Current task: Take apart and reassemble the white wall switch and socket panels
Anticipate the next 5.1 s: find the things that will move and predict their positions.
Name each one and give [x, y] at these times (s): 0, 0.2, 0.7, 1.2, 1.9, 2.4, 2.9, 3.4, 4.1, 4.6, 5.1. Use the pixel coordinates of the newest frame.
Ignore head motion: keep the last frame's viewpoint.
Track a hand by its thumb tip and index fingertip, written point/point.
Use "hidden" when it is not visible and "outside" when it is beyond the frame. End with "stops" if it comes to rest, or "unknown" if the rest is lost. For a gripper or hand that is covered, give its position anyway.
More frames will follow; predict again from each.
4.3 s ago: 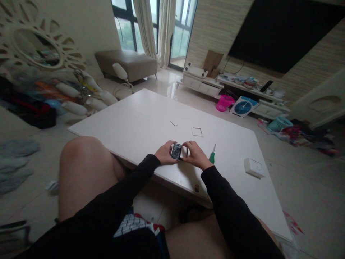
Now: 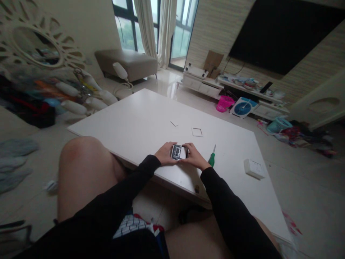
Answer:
white switch rocker button: [174, 124] [174, 124] [174, 124] [175, 126] [178, 145] [179, 152] stops
left hand: [179, 162]/[178, 144] [179, 162]/[178, 144] [174, 142]/[175, 138] [175, 129]/[175, 126] [177, 151]/[175, 143] [176, 157]/[180, 151] [178, 158]/[180, 152] [177, 153]/[180, 147] [177, 152]/[179, 148] [178, 151]/[180, 147] [179, 155]/[180, 148]
right hand: [179, 161]/[181, 147] [181, 162]/[182, 148] [197, 165]/[196, 159] [195, 166]/[193, 160] [195, 167]/[194, 161] [192, 167]/[191, 162] [188, 169]/[178, 157] [187, 169]/[177, 156] [186, 168]/[177, 155] [185, 166]/[178, 156] [187, 166]/[181, 157]

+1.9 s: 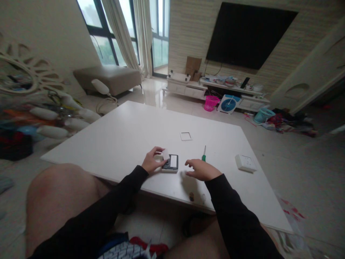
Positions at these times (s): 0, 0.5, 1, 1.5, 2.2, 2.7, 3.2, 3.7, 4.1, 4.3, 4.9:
white switch rocker button: [165, 154] [167, 161] stops
left hand: [167, 160]/[164, 152] [167, 166]/[170, 160] [168, 166]/[170, 161] [167, 162]/[169, 155] [167, 160]/[169, 156] [168, 160]/[170, 155] [169, 163]/[170, 156] stops
right hand: [187, 174]/[185, 167] [184, 174]/[182, 169] [180, 177]/[169, 166] [179, 176]/[167, 165] [177, 176]/[167, 164] [176, 175]/[168, 164] [179, 174]/[171, 165] [178, 173]/[172, 166] [179, 172]/[169, 164] [179, 172]/[169, 164] [177, 170]/[169, 164]

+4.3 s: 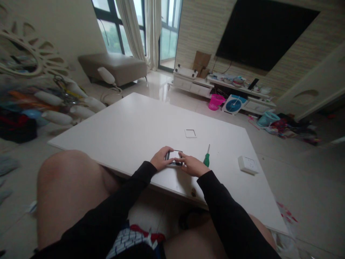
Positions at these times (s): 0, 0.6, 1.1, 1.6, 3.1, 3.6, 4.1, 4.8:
white square switch frame: [190, 133] [190, 133] [190, 133] [190, 133] [190, 135] [204, 140] [190, 154] [179, 157]
left hand: [174, 159]/[173, 152] [173, 159]/[173, 152] [172, 157]/[173, 153] [173, 158]/[173, 153] [176, 170]/[178, 153] stops
right hand: [182, 168]/[173, 160] [180, 166]/[173, 159] [183, 168]/[175, 161] [183, 167]/[175, 162] [193, 139]/[192, 139] [199, 145]/[198, 147] [188, 162]/[188, 164] [181, 164]/[181, 166]

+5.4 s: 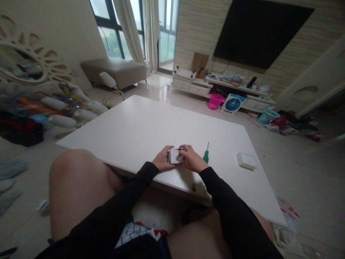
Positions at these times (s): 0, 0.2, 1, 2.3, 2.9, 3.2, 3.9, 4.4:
right hand: [184, 162]/[179, 159] [183, 164]/[178, 155] [183, 165]/[179, 153] [182, 164]/[179, 151] [184, 150]/[181, 149] [184, 152]/[183, 150] [183, 151]/[182, 150] [182, 164]/[178, 151]

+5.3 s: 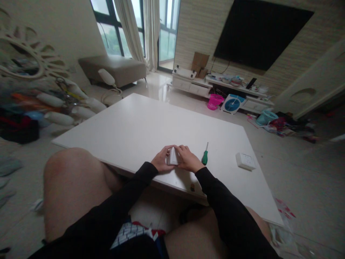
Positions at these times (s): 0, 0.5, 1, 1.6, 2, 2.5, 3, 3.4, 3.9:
white wall switch body: [172, 156] [173, 155] [172, 154] [172, 155] [171, 156] [172, 154] [174, 155] [196, 147] hidden
white square switch frame: [174, 156] [175, 155] [175, 153] [175, 155] [175, 155] [174, 153] [176, 153] [198, 147] hidden
left hand: [174, 166]/[174, 147] [174, 166]/[172, 148] [173, 161]/[172, 147] [173, 165]/[171, 147] [173, 165]/[171, 148] [174, 165]/[167, 146] [175, 166]/[171, 151] [172, 157]/[173, 148] [171, 157]/[174, 148]
right hand: [178, 165]/[172, 146] [177, 166]/[171, 145] [173, 165]/[173, 146] [174, 166]/[173, 149] [175, 167]/[172, 150] [174, 164]/[171, 144] [173, 159]/[175, 144] [193, 147]/[200, 138] unknown

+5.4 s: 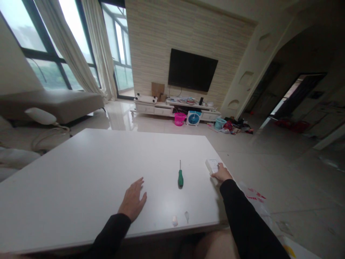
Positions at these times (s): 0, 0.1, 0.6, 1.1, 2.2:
left hand: [144, 192]/[145, 183] [144, 192]/[145, 183] [144, 190]/[144, 195] [136, 196]/[143, 188] [133, 200]/[134, 200]
right hand: [213, 175]/[218, 165] [212, 174]/[217, 165] [205, 156]/[205, 160] [206, 159]/[199, 159] [207, 165]/[205, 164]

